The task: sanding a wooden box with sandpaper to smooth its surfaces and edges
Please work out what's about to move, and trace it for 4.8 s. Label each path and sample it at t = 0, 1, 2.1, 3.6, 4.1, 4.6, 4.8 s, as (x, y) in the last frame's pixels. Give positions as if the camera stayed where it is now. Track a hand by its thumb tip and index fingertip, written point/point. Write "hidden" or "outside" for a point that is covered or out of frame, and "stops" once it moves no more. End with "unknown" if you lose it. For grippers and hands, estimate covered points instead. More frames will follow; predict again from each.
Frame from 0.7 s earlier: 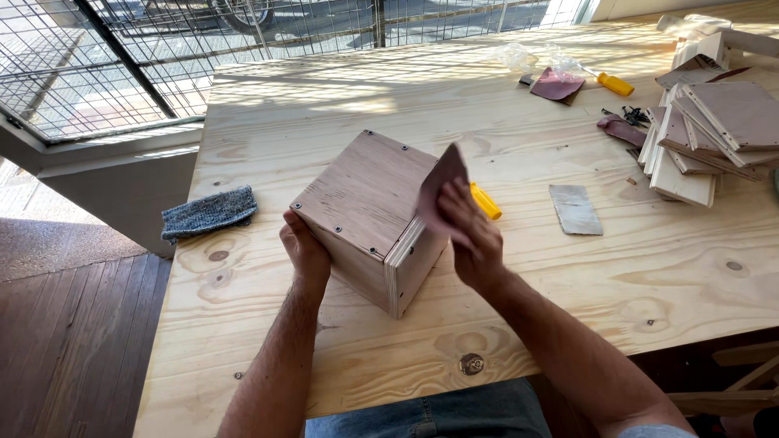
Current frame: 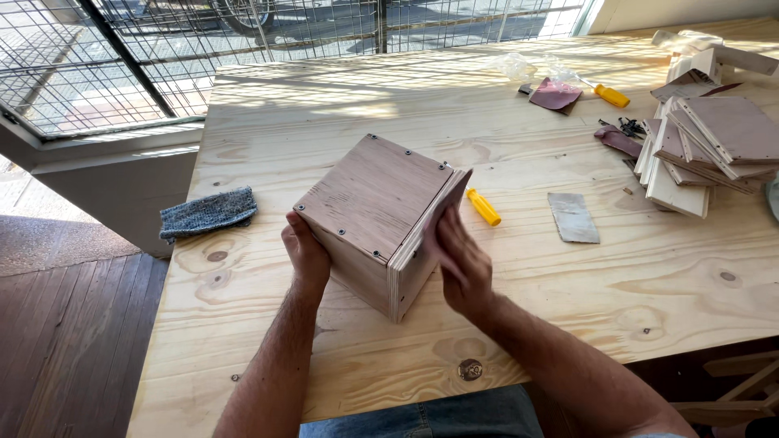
plywood box with screws: (375, 223) (408, 247) (424, 235) (448, 222) stops
maroon sandpaper sheet: (447, 221) (481, 186) (447, 139) (425, 186) (430, 189) (420, 212) (438, 190)
left hand: (282, 202)/(320, 229) (306, 215)/(305, 181) (365, 235)/(331, 188) (411, 255)/(360, 196) (412, 256)/(369, 197) stops
right hand: (440, 258)/(435, 224) (480, 197)/(468, 226) (449, 147)/(445, 156) (439, 213)/(397, 198) (428, 218)/(402, 199) (422, 247)/(388, 239) (436, 222)/(407, 201)

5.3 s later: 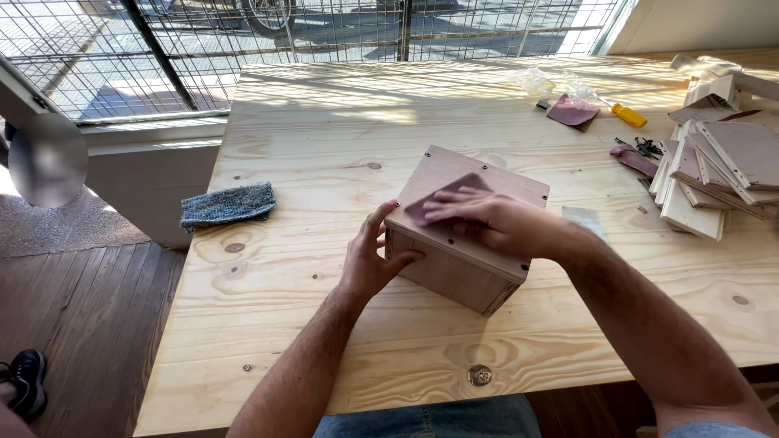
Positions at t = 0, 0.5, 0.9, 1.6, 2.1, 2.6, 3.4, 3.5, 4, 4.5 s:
maroon sandpaper sheet: (448, 200) (453, 190) (472, 156) (485, 169) (466, 178) (446, 210) (471, 209) (466, 215) (479, 238) (500, 229)
right hand: (449, 229)/(419, 220) (438, 209)/(420, 195) (451, 173)/(440, 153) (469, 190)/(459, 166) (454, 203)/(435, 185) (451, 238)/(420, 229) (478, 236)/(440, 222) (472, 241)/(438, 234) (487, 272)/(451, 266) (509, 263)/(476, 253)

